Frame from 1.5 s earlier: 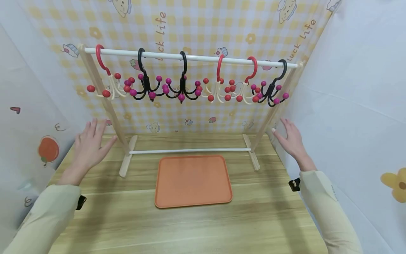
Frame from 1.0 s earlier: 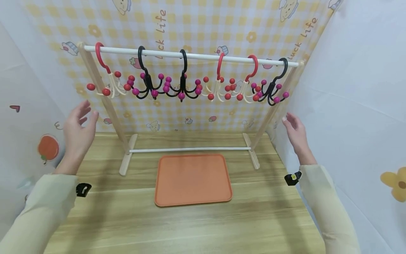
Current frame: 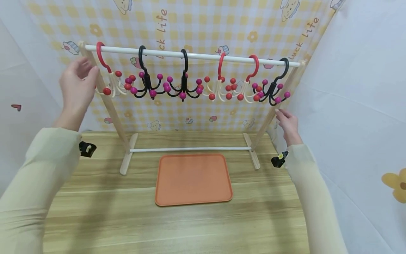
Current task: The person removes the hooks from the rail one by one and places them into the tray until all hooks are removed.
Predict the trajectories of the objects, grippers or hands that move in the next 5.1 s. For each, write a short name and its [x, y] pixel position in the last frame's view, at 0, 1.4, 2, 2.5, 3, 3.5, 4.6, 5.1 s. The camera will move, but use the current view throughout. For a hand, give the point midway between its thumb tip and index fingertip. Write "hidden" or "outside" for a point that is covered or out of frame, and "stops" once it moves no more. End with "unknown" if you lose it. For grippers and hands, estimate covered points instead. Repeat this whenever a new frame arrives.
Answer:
red and cream multi-prong hook: [112, 78] [111, 78] [106, 73] [109, 79] [115, 99] [129, 115] [161, 143] [169, 155]
left hand: [88, 60] [102, 52] [98, 45] [100, 54] [108, 78] [123, 99] [156, 134] [166, 147]

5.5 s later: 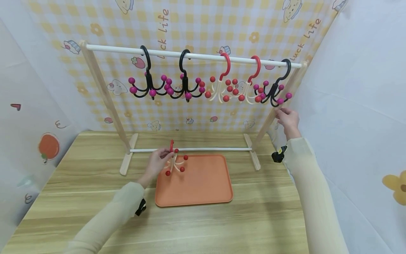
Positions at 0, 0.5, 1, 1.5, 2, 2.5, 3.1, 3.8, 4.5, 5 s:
left hand: [170, 154] [174, 158] [175, 160] [175, 162] [173, 158] [166, 143] [156, 119] [138, 76] [142, 57] [143, 57]

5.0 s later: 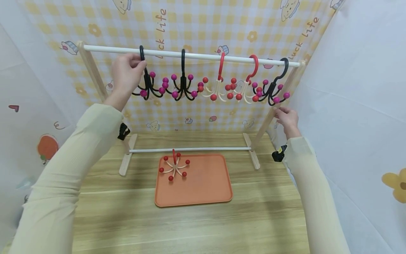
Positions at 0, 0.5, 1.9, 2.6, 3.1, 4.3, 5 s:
black multi-prong hook with magenta balls: [147, 78] [147, 76] [150, 101] [170, 121] [181, 133] [198, 154] [198, 157]
left hand: [141, 57] [141, 53] [145, 82] [168, 107] [180, 121] [198, 146] [199, 151]

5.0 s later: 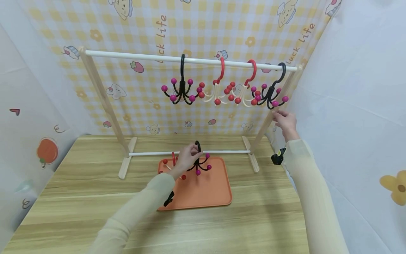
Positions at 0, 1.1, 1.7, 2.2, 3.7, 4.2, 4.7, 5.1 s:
black multi-prong hook with magenta balls: [197, 160] [196, 168] stops
left hand: [199, 153] [197, 162] [196, 160] [179, 136] [95, 85] [99, 92] [100, 94] [101, 95]
right hand: [274, 110] [274, 111] [275, 111] [275, 110] [275, 111] [274, 111] [277, 109] [285, 101]

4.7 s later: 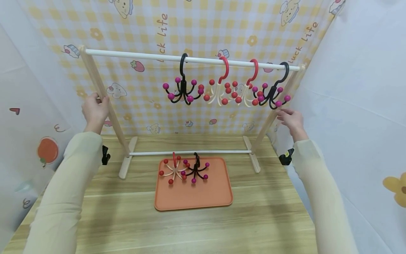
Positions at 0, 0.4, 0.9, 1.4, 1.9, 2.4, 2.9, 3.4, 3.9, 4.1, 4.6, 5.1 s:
right hand: [279, 109] [288, 101] [280, 87] [241, 87] [212, 80] [191, 74] [180, 67] [181, 67] [185, 66] [185, 66] [188, 58] [188, 70]

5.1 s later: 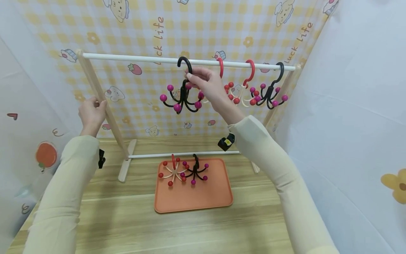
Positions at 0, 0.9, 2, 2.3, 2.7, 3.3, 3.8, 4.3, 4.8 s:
black multi-prong hook with magenta balls: [184, 92] [200, 130] [216, 156] [217, 160] [215, 165] stops
right hand: [184, 71] [200, 114] [216, 146] [216, 152] [215, 156] [215, 155] [214, 158] [220, 150] [225, 124]

